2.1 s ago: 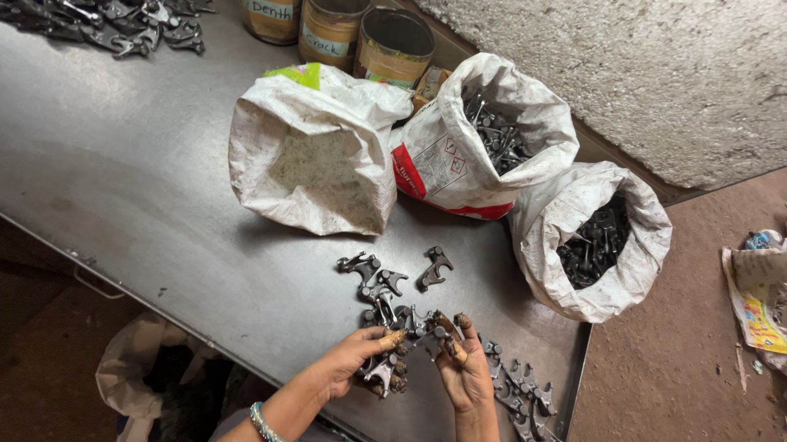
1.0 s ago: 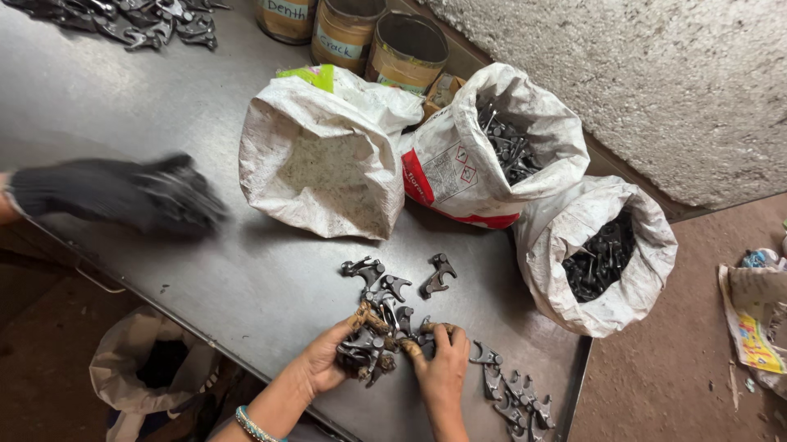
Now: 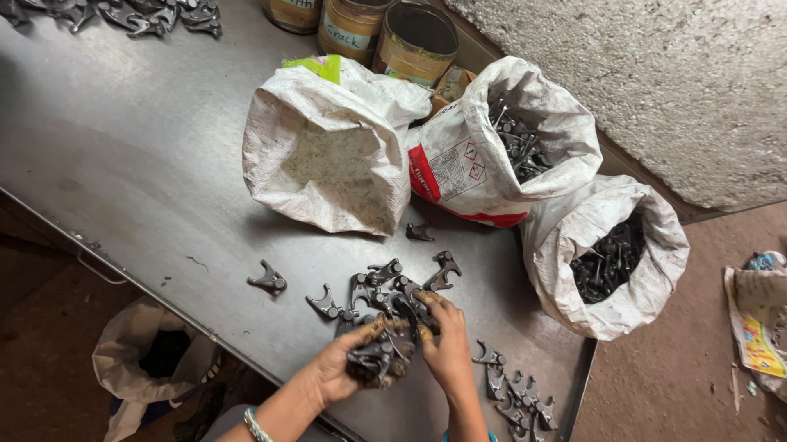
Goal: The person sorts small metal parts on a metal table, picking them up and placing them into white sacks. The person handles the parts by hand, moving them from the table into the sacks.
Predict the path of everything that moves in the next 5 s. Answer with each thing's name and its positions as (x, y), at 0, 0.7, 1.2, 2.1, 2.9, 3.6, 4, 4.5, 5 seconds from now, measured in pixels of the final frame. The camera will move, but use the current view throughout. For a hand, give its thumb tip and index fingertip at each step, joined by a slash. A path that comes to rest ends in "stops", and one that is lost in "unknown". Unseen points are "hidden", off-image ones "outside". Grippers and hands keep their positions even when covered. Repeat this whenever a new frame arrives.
white sack with green patch: (328, 147) (328, 147) (311, 123) (327, 138) stops
bunch of metal shift forks: (379, 356) (313, 124) (313, 124) hidden hidden hidden hidden hidden hidden
bunch of metal shift forks: hidden hidden hidden (330, 339) (376, 365) (342, 348) (360, 366) (330, 373) (117, 382)
left hand: (372, 326)/(393, 324) (348, 212)/(352, 194) (351, 249)/(333, 190) (354, 335)/(352, 326) (403, 371)/(383, 354) (344, 320)/(350, 314) (371, 348)/(373, 344) (343, 363)/(335, 370) (155, 360)/(125, 361)
right hand: (425, 329)/(426, 296) (419, 378)/(420, 355) (450, 366)/(446, 350) (401, 319)/(401, 306) (460, 358)/(450, 350) (427, 381)/(438, 360) (437, 388)/(458, 367) (398, 382)/(416, 352) (350, 394)/(380, 372)

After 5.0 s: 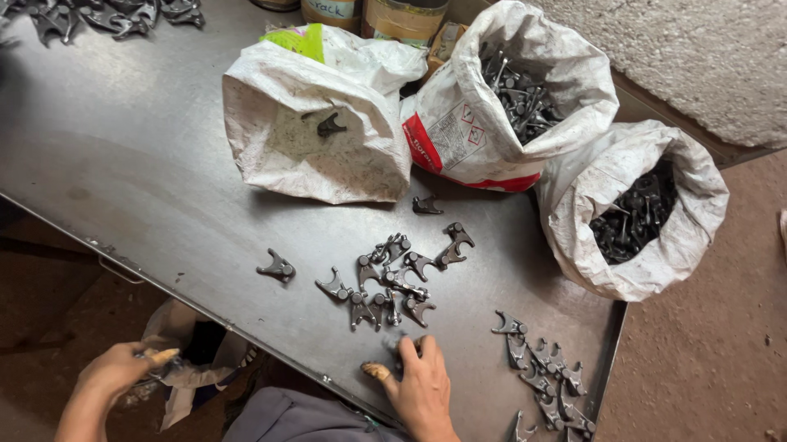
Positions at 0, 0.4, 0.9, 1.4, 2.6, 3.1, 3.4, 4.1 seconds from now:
metal shift fork: (454, 244) (454, 244) (454, 244) (454, 244) (454, 244) (458, 238) (451, 241) (423, 271)
bunch of metal shift forks: (157, 372) (229, 352) (387, 313) (369, 311) (392, 325) (402, 316) (342, 191) (317, 133)
left hand: (189, 350)/(163, 353) (241, 329)/(252, 314) (388, 282)/(402, 281) (365, 285)/(375, 279) (386, 299)/(394, 289) (394, 284)/(411, 285) (328, 169)/(335, 164) (405, 272)/(403, 269)
right hand: (373, 371)/(401, 348) (439, 348)/(441, 343) (428, 310)/(433, 280) (462, 329)/(470, 303) (484, 304)/(476, 299) (449, 249)/(463, 238) (445, 244)/(452, 227) (433, 271)/(429, 254)

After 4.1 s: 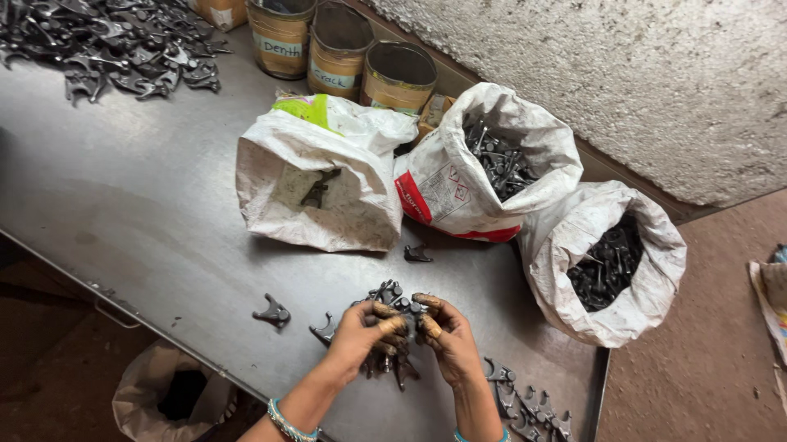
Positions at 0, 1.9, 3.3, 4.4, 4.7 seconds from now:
metal shift fork: (273, 312) (273, 312) (273, 312) (332, 318) hidden
left hand: (396, 319)/(394, 316) (386, 148)/(445, 166) (389, 349)/(390, 348) (358, 364)/(334, 312) (401, 357)/(374, 334)
right hand: (423, 317)/(420, 301) (422, 263)/(419, 241) (423, 349)/(418, 338) (458, 355)/(457, 332) (441, 347)/(440, 339)

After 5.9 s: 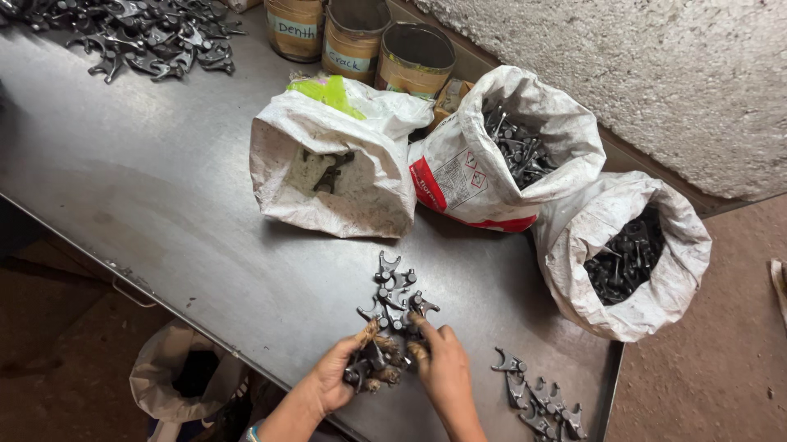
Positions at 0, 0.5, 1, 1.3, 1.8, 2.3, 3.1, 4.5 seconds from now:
bunch of metal shift forks: (369, 361) (359, 366) (392, 372) (384, 364) (370, 351) (400, 372) (334, 173) (334, 173)
left hand: (369, 329)/(387, 335) (379, 363)/(386, 342) (395, 346)/(409, 358) (383, 334)/(404, 345) (368, 323)/(386, 325) (396, 340)/(414, 349) (403, 306)/(400, 298) (393, 349)/(389, 331)
right hand: (414, 348)/(416, 316) (427, 414)/(430, 378) (452, 391)/(451, 372) (439, 369)/(447, 337) (491, 376)/(482, 361) (440, 353)/(432, 350) (435, 365)/(443, 340) (459, 355)/(462, 325)

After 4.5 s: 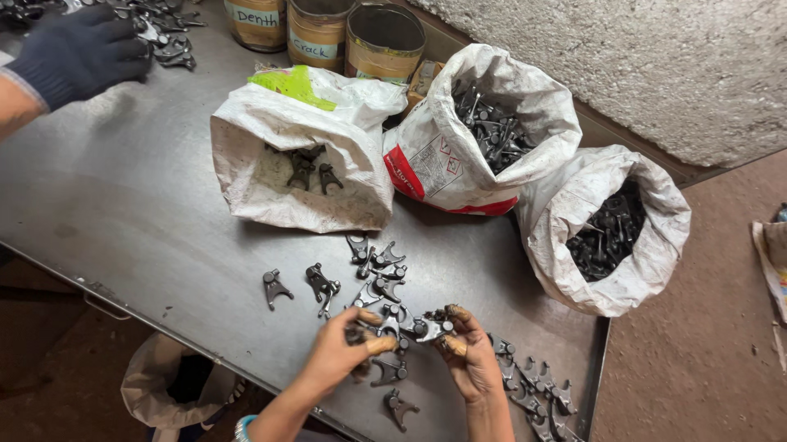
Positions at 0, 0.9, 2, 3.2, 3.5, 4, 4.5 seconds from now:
bunch of metal shift forks: (364, 336) (384, 358) hidden (388, 358) (360, 352) (314, 344) (391, 342)
left hand: (383, 341)/(378, 323) (384, 327)/(392, 331) (196, 389)/(172, 400) (395, 336)/(391, 338) (354, 311)/(371, 325) (336, 338)/(334, 325) (387, 313)/(398, 321)
right hand: (450, 342)/(451, 311) (425, 350)/(428, 336) (448, 330)/(448, 318) (435, 329)/(428, 324) (416, 328)/(421, 314) (399, 307)/(408, 293) (442, 317)/(435, 305)

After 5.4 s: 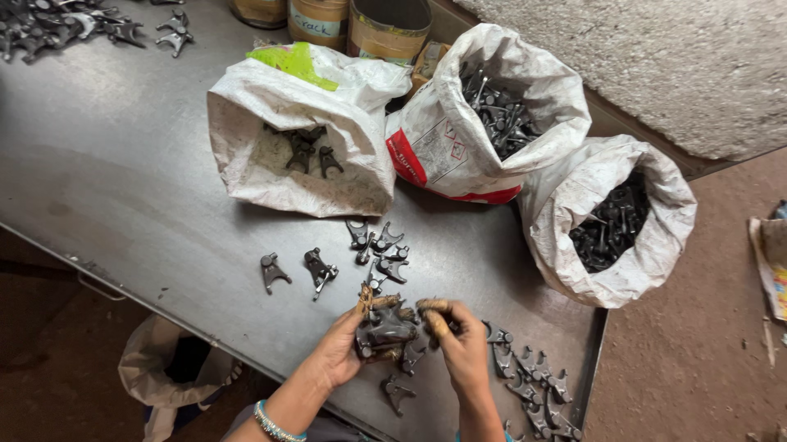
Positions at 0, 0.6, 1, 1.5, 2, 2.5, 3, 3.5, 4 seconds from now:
bunch of metal shift forks: (385, 331) (362, 328) (368, 323) (371, 327) (359, 325) (312, 145) hidden hidden hidden
metal shift fork: (413, 355) (413, 355) (407, 357) (451, 332) hidden hidden hidden hidden hidden
left hand: (367, 303)/(389, 301) (358, 308)/(369, 305) (353, 303)/(364, 297) (360, 307)/(372, 303) (344, 307)/(359, 304) (287, 105)/(318, 108) (378, 122)/(390, 140) (368, 310)/(382, 307) (271, 276)/(239, 238)
right hand: (430, 317)/(426, 306) (415, 320)/(415, 304) (429, 383)/(402, 355) (464, 341)/(471, 323) (405, 310)/(410, 298) (365, 329)/(369, 313) (383, 328)/(397, 320) (388, 332)/(388, 316) (395, 315)/(388, 293)

